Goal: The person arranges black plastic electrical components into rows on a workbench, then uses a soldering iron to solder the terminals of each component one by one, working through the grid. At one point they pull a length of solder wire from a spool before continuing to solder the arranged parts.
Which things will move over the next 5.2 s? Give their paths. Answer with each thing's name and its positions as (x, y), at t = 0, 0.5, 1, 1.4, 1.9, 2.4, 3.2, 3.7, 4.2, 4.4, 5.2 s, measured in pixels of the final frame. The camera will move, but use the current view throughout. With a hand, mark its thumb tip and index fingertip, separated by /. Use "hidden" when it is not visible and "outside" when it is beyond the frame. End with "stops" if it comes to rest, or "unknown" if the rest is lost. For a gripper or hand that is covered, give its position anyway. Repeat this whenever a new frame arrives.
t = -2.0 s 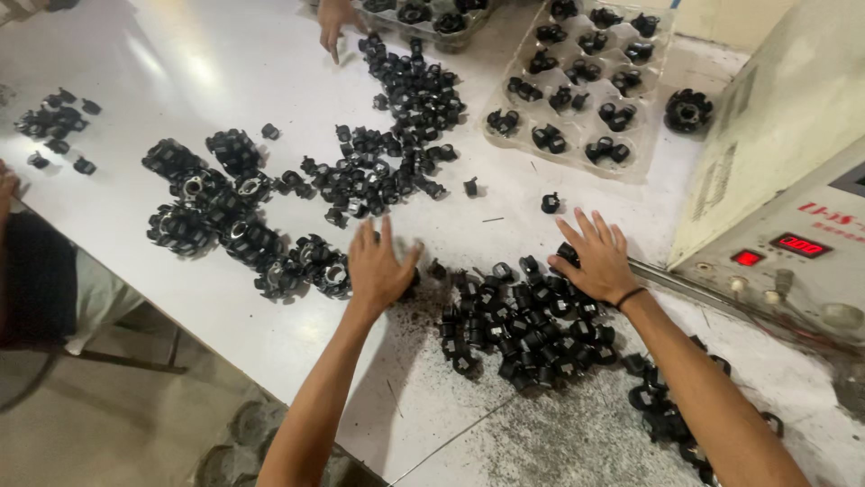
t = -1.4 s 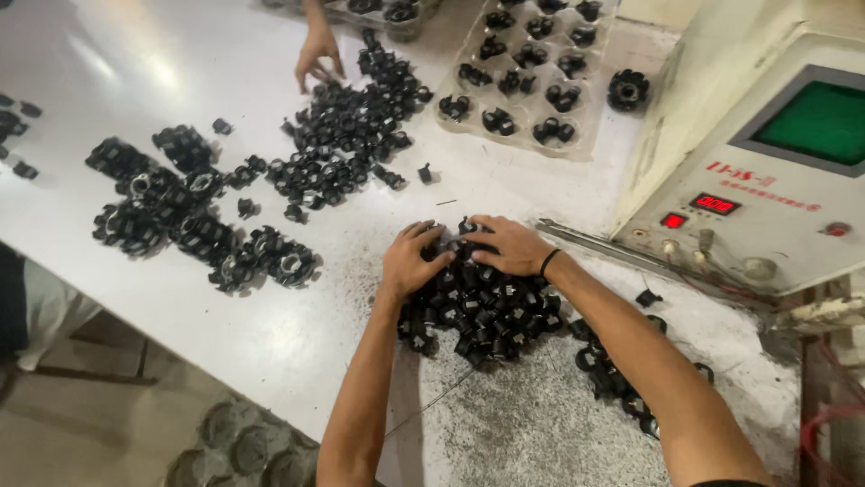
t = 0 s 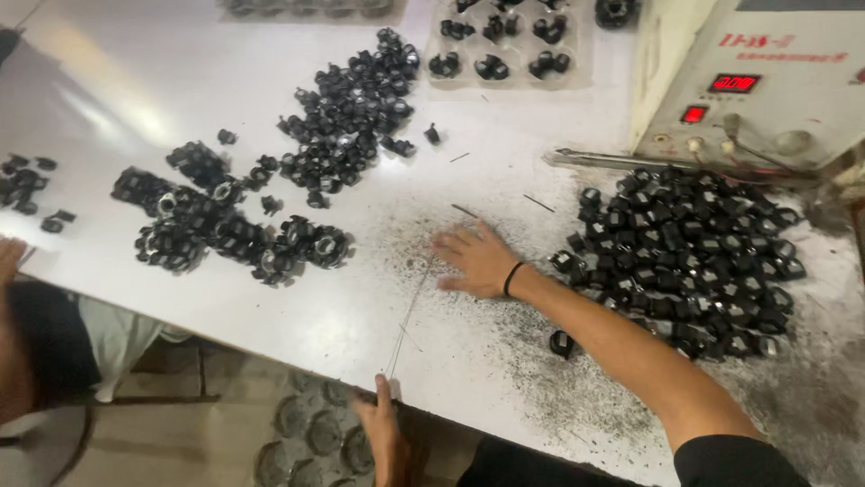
pile of black plastic components: (676, 260) (676, 260) (747, 257) (783, 268) stops
black plastic component: hidden hidden hidden hidden (649, 242) (620, 262) (605, 270) stops
black plastic component: hidden hidden hidden hidden (642, 290) (616, 307) (615, 283) (612, 283) hidden hidden hidden
black plastic component: hidden hidden hidden hidden hidden hidden hidden (620, 321) (610, 291) (609, 292) (612, 298)
black plastic component: hidden hidden hidden hidden hidden hidden hidden hidden (641, 324) (611, 312) (614, 314)
left hand: (377, 357)/(347, 377) (442, 305)/(384, 271) (714, 197)/(684, 156) (677, 200)/(715, 173) (677, 255)/(699, 222) (636, 271)/(651, 251) (612, 272)/(635, 265) (610, 295)/(637, 279) (603, 315)/(628, 284) (599, 311)/(625, 285) (596, 333)/(631, 279)
right hand: (422, 293)/(419, 240) (492, 341)/(495, 294) (630, 323)/(631, 292) (653, 255)/(667, 211) (617, 290)/(625, 274) (614, 318)/(618, 307) (611, 292)/(618, 289) (610, 323)/(617, 317) (632, 331)/(637, 325) (597, 327)/(607, 329) (687, 311)/(720, 298)

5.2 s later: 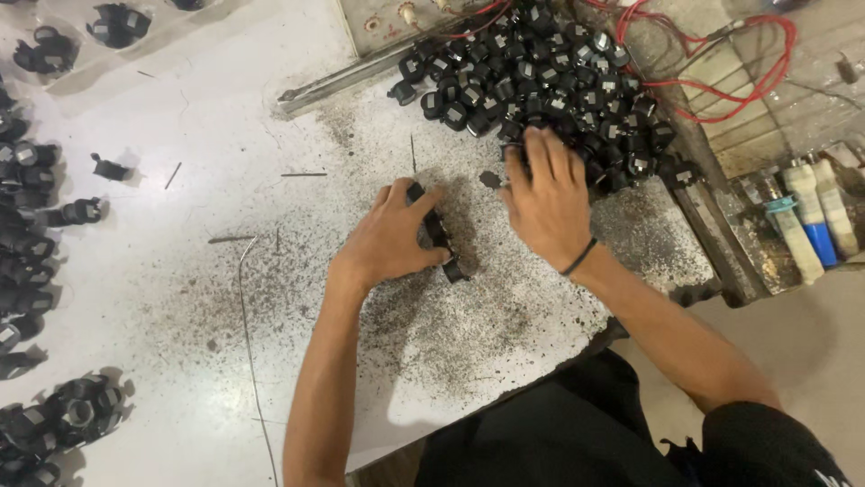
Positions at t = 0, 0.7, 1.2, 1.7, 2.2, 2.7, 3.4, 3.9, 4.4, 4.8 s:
black plastic component: hidden hidden (498, 312) (490, 311) (482, 311) (474, 310) stops
black plastic component: hidden hidden (520, 226) (518, 274) (476, 327) (478, 328) stops
black plastic component: hidden hidden (545, 198) (545, 198) (543, 194) (492, 348) stops
black plastic component: hidden hidden hidden hidden hidden hidden hidden (482, 186) (447, 189) (450, 197)
left hand: (446, 263)/(442, 188) (451, 285)/(438, 182) (455, 299)/(459, 289) (468, 321)/(469, 309) (465, 326)/(471, 310) (475, 344)/(478, 330) (418, 175)/(414, 155) (442, 167)/(456, 145) (459, 196)/(464, 162) (458, 206)/(467, 177)
right hand: (501, 190)/(518, 164) (509, 167)/(520, 151) (500, 323)/(498, 307) (520, 283)/(524, 259) (526, 212)/(533, 202) (493, 344)/(506, 338) (447, 192)/(421, 158) (491, 184)/(463, 169) (486, 167)/(456, 141) (464, 222)/(479, 220)

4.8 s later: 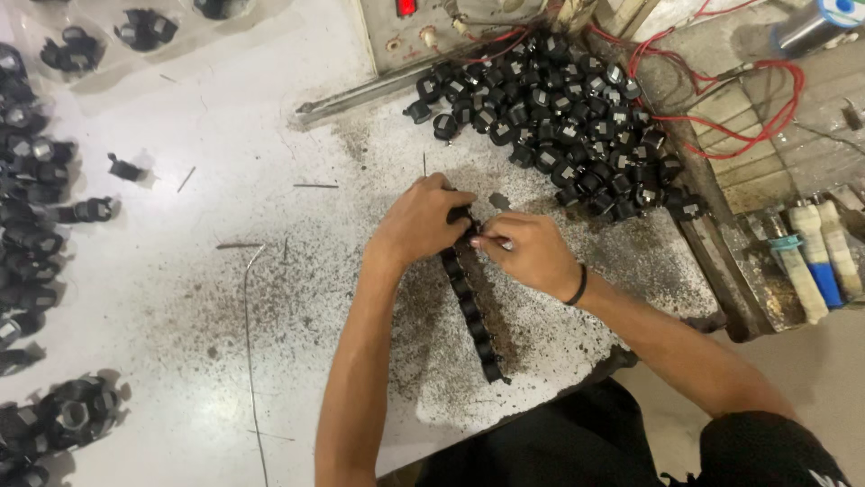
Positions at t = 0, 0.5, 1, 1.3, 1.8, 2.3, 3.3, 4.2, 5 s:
black plastic component: hidden (483, 259) (470, 247) hidden hidden hidden (477, 257) stops
black plastic component: hidden hidden (522, 257) (484, 278) (479, 270) (482, 272) stops
black plastic component: hidden hidden hidden hidden (535, 232) (502, 295) stops
black plastic component: hidden hidden hidden hidden hidden hidden (553, 272) (505, 314) (509, 317)
left hand: (465, 224)/(476, 196) (469, 247)/(474, 203) (477, 270)/(472, 192) (474, 270)/(470, 196) (482, 294)/(480, 190) (478, 298)/(473, 197) (500, 333)/(502, 322) (507, 354)/(511, 340) (504, 353)/(509, 343)
right hand: (470, 241)/(485, 239) (482, 280)/(495, 269) (512, 270)/(520, 251) (494, 281)/(497, 277) (524, 253)/(527, 223) (508, 238)/(523, 218) (548, 284)/(549, 257) (545, 223)/(554, 209) (541, 374)/(543, 367)

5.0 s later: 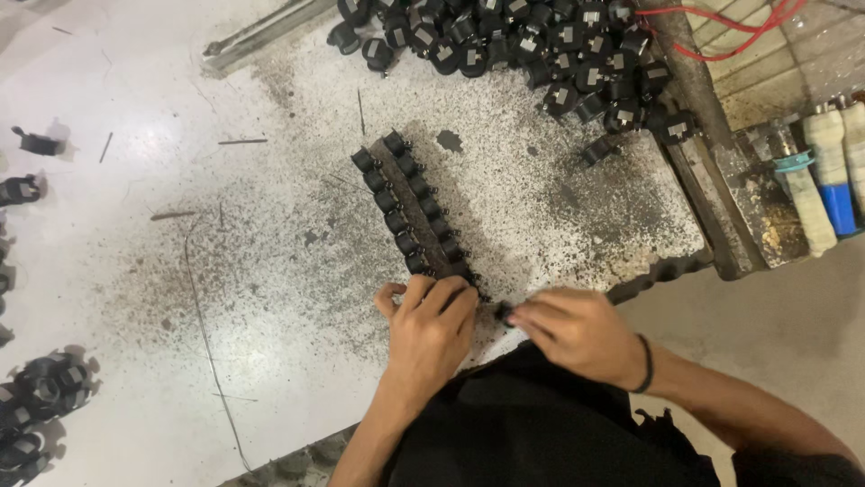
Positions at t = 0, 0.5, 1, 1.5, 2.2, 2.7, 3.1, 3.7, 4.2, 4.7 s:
black plastic component: (504, 314) (484, 308) stops
black plastic component: (599, 149) (599, 150) (569, 190) (428, 134) hidden hidden hidden hidden hidden hidden
black plastic component: hidden hidden hidden hidden hidden (475, 172) (449, 166) (447, 162) hidden hidden
black plastic component: hidden hidden hidden hidden hidden (510, 104) (510, 104) (480, 204) (466, 180) hidden
black plastic component: hidden hidden hidden hidden hidden hidden hidden hidden (521, 165) (473, 205)
left hand: (469, 305)/(472, 296) (475, 321)/(479, 307) (414, 185)/(410, 171) (410, 139)/(412, 118) (439, 122)/(448, 105) (451, 153)/(461, 120) (449, 159)/(460, 129) (462, 182)/(464, 130) (474, 203)/(464, 116) (482, 202)/(469, 105)
right hand: (513, 323)/(516, 316) (608, 177)/(587, 148) (564, 211)/(582, 173) (443, 130)/(429, 106) (437, 146)/(444, 144) (477, 172)/(481, 161) (455, 178)/(472, 177) (489, 212)/(494, 203) (534, 171)/(533, 163) (553, 108)/(544, 74)

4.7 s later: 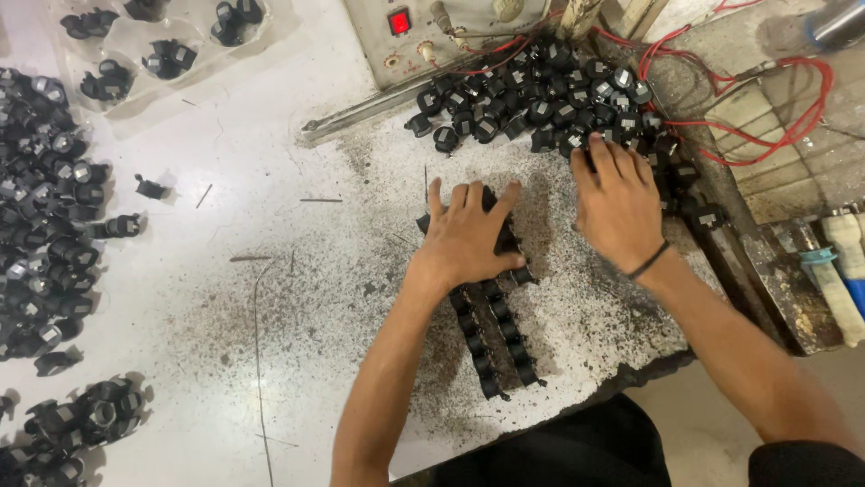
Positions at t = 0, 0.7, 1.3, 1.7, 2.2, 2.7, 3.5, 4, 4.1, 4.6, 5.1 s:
black plastic component: hidden hidden (585, 205) (545, 311) (540, 314) (540, 314) (541, 315) (541, 315) (541, 315) hidden hidden
black plastic component: hidden hidden hidden hidden (576, 197) (543, 333) stops
black plastic component: hidden hidden hidden hidden hidden hidden hidden (537, 211) (506, 188) hidden hidden
black plastic component: hidden hidden hidden hidden hidden hidden hidden hidden hidden (544, 208) (519, 197)
left hand: (522, 269)/(515, 184) (517, 287)/(517, 195) (518, 283)/(508, 198) (524, 299)/(524, 296) (527, 320)/(525, 313) (527, 321)/(527, 314) (535, 344)/(537, 338) (480, 194)/(483, 175) (482, 189)/(490, 172) (512, 178)/(523, 169) (533, 184)/(539, 161)
right hand: (590, 192)/(583, 163) (537, 309)/(543, 305) (588, 222)/(580, 197) (556, 322)/(553, 307) (586, 210)/(584, 200) (634, 230)/(619, 202) (553, 368)/(563, 363) (538, 212)/(540, 202) (506, 193)/(511, 185) (558, 217)/(545, 197) (542, 144)/(563, 133)

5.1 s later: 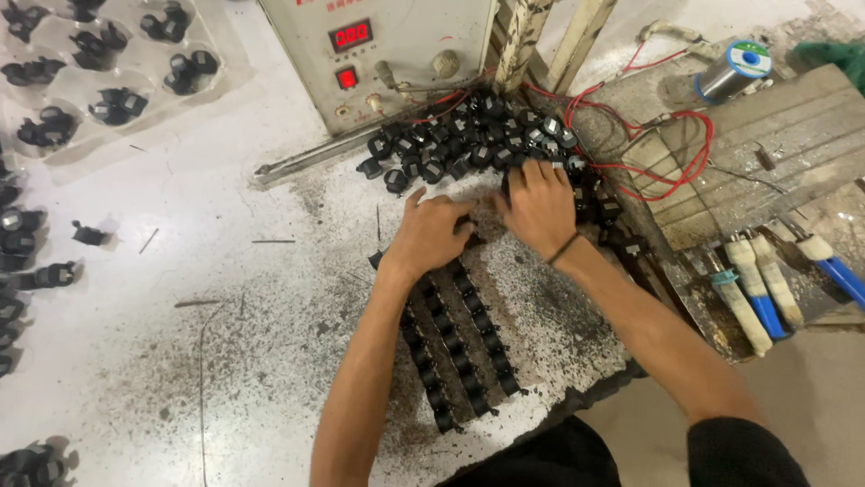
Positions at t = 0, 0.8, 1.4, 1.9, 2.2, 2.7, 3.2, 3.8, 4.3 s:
black plastic component: (507, 189) (475, 249) (470, 250) hidden hidden hidden hidden (476, 254) (476, 254)
black plastic component: hidden (520, 187) (503, 280) (477, 263) hidden hidden hidden (485, 271) (485, 271)
black plastic component: hidden hidden hidden hidden (520, 290) (488, 288) stops
black plastic component: hidden hidden hidden hidden hidden (537, 247) (494, 313) hidden hidden
left hand: (479, 221)/(484, 199) (485, 270)/(481, 212) (477, 269)/(478, 221) (484, 275)/(481, 210) (487, 291)/(476, 218) (492, 311)/(485, 212) (490, 307)/(487, 210) (493, 317)/(494, 306) (503, 337)/(507, 328)
right hand: (485, 185)/(503, 174) (512, 195)/(516, 173) (526, 295)/(512, 260) (558, 234)/(549, 201) (530, 298)/(525, 287) (553, 262)/(546, 243) (571, 264)/(559, 240) (535, 311)/(535, 297) (583, 313)/(571, 289)

